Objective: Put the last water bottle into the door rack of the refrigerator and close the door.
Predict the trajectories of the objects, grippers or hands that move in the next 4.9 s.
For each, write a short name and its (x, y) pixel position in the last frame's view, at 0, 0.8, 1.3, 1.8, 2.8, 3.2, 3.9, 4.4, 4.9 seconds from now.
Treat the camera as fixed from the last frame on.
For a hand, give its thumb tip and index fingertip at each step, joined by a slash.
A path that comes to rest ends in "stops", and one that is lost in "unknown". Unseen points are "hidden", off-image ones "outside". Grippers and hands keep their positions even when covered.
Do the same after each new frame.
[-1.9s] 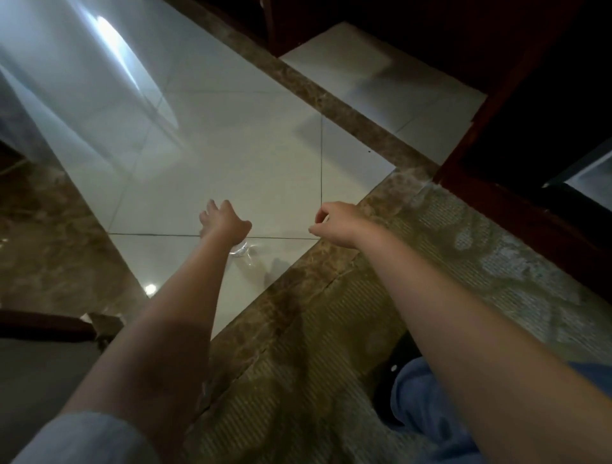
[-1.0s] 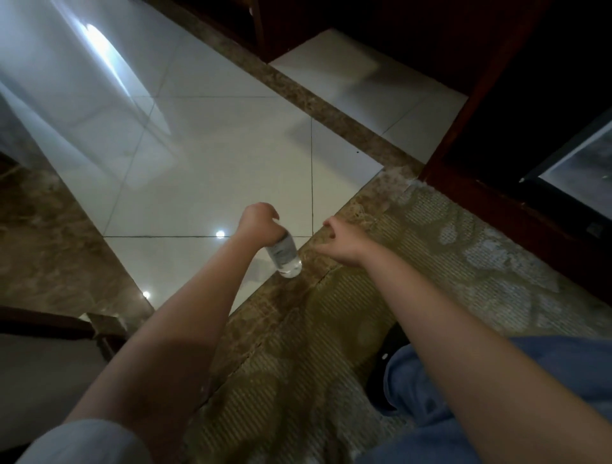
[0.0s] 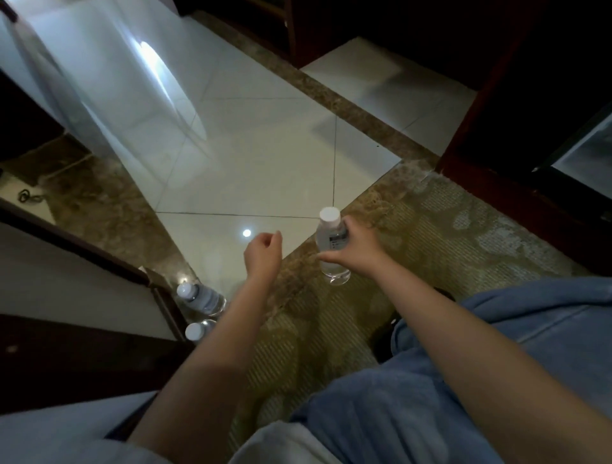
clear water bottle with white cap: (333, 247) (299, 270) (307, 271) (366, 243) outside outside outside outside outside
clear water bottle with white cap: (203, 331) (210, 339) (219, 344) (305, 274) outside outside outside outside outside
left hand: (277, 232)/(281, 238) (209, 325)/(197, 313) (228, 330)/(219, 322) (311, 259)/(296, 248) outside outside outside outside outside
right hand: (316, 254)/(331, 226) (282, 284)/(297, 247) (291, 284)/(305, 248) (348, 250)/(369, 221) outside outside outside outside outside

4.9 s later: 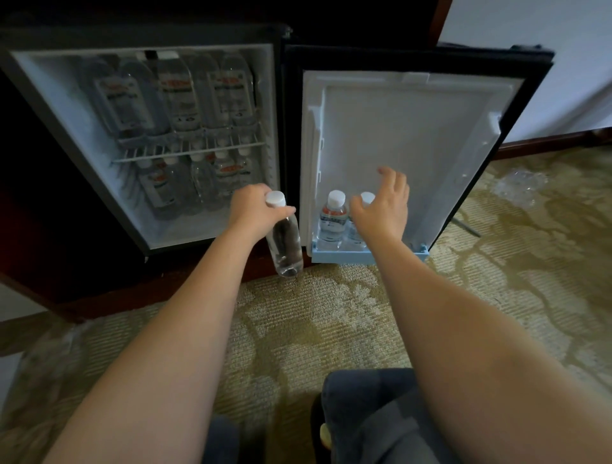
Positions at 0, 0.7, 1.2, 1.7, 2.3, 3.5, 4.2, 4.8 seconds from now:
clear water bottle with white cap: (283, 235) (343, 215) (417, 202) (390, 221) (389, 221) hidden hidden hidden
left hand: (293, 204)/(276, 201) (361, 185)/(346, 173) (346, 196)/(335, 183) (341, 206)/(336, 201) (346, 207)/(338, 205) outside unknown
right hand: (358, 193)/(379, 168) (327, 232)/(345, 202) (400, 206)/(422, 198) (373, 233)/(392, 222) (377, 240)/(399, 237) outside unknown

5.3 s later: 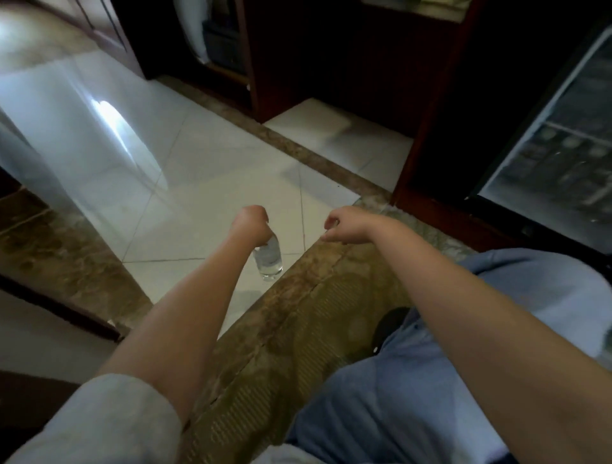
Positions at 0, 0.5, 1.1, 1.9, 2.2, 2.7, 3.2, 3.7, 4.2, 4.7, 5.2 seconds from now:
clear water bottle with white cap: (268, 254) (437, 169) outside outside outside outside outside stops
left hand: (265, 230)/(263, 221) (458, 137)/(457, 124) outside outside outside outside outside outside outside outside outside
right hand: (318, 236)/(323, 227) (476, 177)/(490, 155) outside outside outside outside outside outside outside outside outside

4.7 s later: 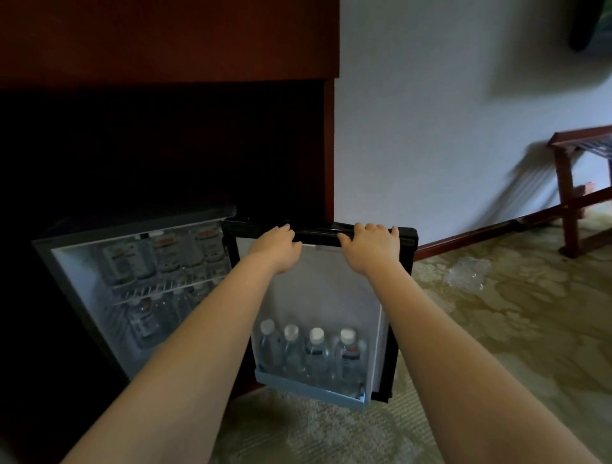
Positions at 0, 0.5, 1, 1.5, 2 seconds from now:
mini fridge door: (320, 308) (273, 381) outside (97, 401) (116, 323)
left hand: (300, 239)/(292, 228) (242, 299)/(223, 321) (99, 344)/(112, 331) (1, 335)/(16, 326) (16, 293)/(15, 265)
right hand: (343, 231)/(360, 229) (290, 284)/(319, 277) (143, 309)/(197, 306) (67, 310)/(78, 297) (73, 279)/(59, 257)

